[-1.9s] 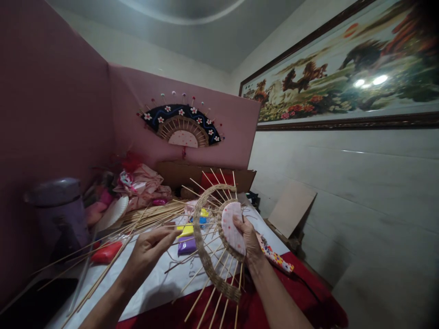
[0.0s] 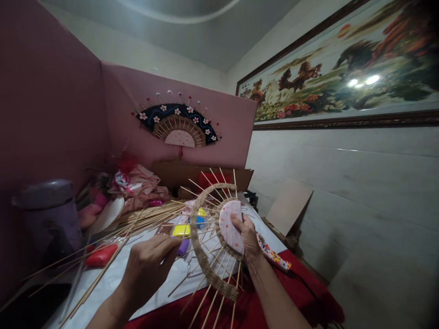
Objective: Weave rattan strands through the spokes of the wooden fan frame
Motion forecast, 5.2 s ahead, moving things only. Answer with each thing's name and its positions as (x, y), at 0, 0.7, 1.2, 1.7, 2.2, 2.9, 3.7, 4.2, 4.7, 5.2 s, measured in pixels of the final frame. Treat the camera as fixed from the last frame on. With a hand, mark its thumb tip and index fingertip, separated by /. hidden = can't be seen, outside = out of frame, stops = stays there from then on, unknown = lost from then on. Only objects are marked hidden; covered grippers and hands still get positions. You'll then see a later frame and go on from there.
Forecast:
wooden fan frame with pink half-circle base: (217, 236) (219, 236) (220, 236) (221, 235) (221, 234) (221, 231) (221, 230) stops
long thin brown weaving strand: (184, 259) (184, 259) (169, 258) (175, 260) (172, 263) (187, 259) (193, 260) (193, 260) (190, 261) (188, 262)
left hand: (179, 245)/(183, 244) (177, 246)/(182, 243) (157, 228)/(170, 236) (163, 229)/(183, 245) (165, 231)/(185, 240) (180, 244)/(184, 241) (191, 250)/(195, 244) (181, 242)/(195, 239) (180, 237)/(198, 246) (184, 237)/(196, 249)

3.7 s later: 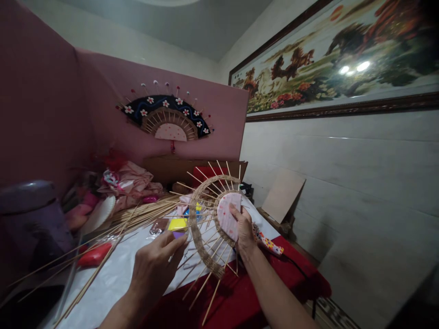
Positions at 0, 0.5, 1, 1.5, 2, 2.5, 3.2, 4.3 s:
wooden fan frame with pink half-circle base: (215, 222) (219, 222) (217, 223) (219, 221) (220, 220) (224, 214) (223, 215) (229, 214)
long thin brown weaving strand: (187, 253) (186, 253) (183, 255) (182, 255) (187, 257) (190, 255) (197, 254) (195, 252)
left hand: (185, 244)/(188, 238) (173, 237)/(188, 233) (172, 232)/(192, 239) (176, 232)/(190, 243) (182, 236)/(195, 235) (184, 241)/(186, 243) (189, 251)/(195, 246) (169, 233)/(183, 235)
right hand: (230, 204)/(231, 200) (230, 206)/(227, 204) (229, 208)/(225, 205) (231, 206)/(229, 203) (233, 205)/(232, 203) (238, 204)/(240, 201) stops

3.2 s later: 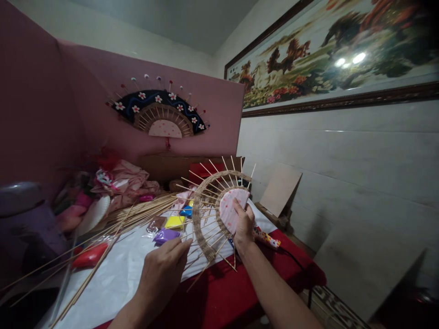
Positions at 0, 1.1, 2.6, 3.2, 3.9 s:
wooden fan frame with pink half-circle base: (219, 211) (226, 210) (226, 208) (227, 207) (223, 207)
left hand: (186, 249)/(192, 243) (164, 232)/(179, 233) (193, 252)/(197, 241) (181, 246)/(184, 238) (191, 254)/(196, 251)

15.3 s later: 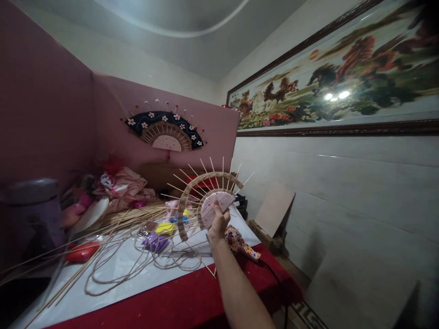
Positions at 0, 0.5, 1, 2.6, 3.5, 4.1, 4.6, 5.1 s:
wooden fan frame with pink half-circle base: (208, 199) (208, 199) (212, 200) (197, 211) (205, 206) (212, 203) (206, 202) (208, 203)
long thin brown weaving strand: (141, 259) (141, 259) (141, 259) (148, 255) (157, 254) stops
right hand: (218, 200)/(220, 198) (217, 199)/(220, 198) (221, 201)/(225, 198) (209, 205)/(208, 204) (209, 206)/(210, 203) (215, 204)/(215, 202) (208, 205)/(211, 201) (211, 205)/(212, 203)

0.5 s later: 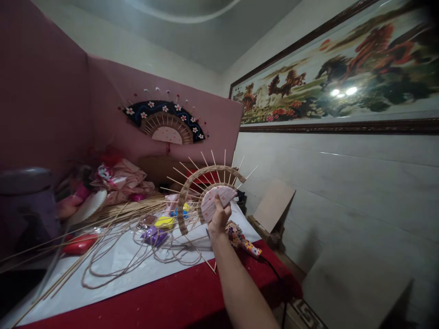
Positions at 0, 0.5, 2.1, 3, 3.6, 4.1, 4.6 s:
wooden fan frame with pink half-circle base: (209, 195) (213, 195) (197, 206) (206, 201) (213, 199) (207, 198) (209, 198)
long thin brown weaving strand: (137, 253) (137, 253) (146, 251) (156, 249) stops
right hand: (218, 195)/(221, 193) (222, 196)/(226, 194) (209, 201)/(209, 199) (209, 202)/(211, 198) (216, 200)/(216, 197) (208, 200)/(212, 197) (212, 200)/(213, 198)

